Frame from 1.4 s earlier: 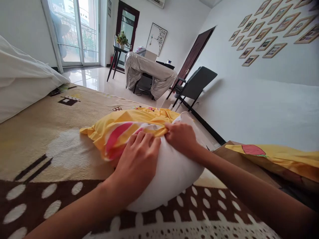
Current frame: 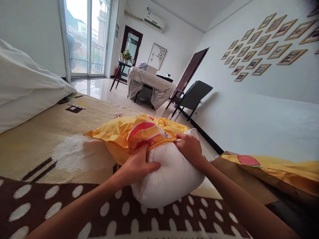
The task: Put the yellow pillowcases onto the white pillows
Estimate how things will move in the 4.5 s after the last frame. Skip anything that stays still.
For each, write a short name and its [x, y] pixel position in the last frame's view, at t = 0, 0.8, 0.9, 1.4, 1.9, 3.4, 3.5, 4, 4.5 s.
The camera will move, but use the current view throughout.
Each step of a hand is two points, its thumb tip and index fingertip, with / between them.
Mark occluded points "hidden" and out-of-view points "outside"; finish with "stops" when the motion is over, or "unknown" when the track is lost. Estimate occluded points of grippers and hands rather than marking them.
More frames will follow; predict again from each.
yellow rabbit-print pillowcase: [137, 133] [137, 137] [139, 137] [148, 130] [148, 128] [152, 126] [152, 126] [152, 131] [149, 133]
white pillow: [168, 173] [166, 178] [170, 177] [184, 171] [190, 169] [192, 161] [192, 161] [194, 164] [196, 167]
left hand: [158, 163]/[154, 147] [149, 159]/[154, 162] [152, 162]/[156, 167] [169, 175]/[165, 153] [168, 169]/[163, 153] [150, 156]/[153, 149] [150, 156]/[154, 150] [150, 160]/[153, 157] [145, 160]/[147, 165]
right hand: [175, 139]/[176, 140] [161, 182]/[160, 159] [158, 173]/[161, 159] [191, 157]/[193, 144] [191, 175]/[188, 157] [173, 149]/[176, 149] [173, 150]/[177, 150] [167, 158]/[171, 157] [161, 165]/[165, 162]

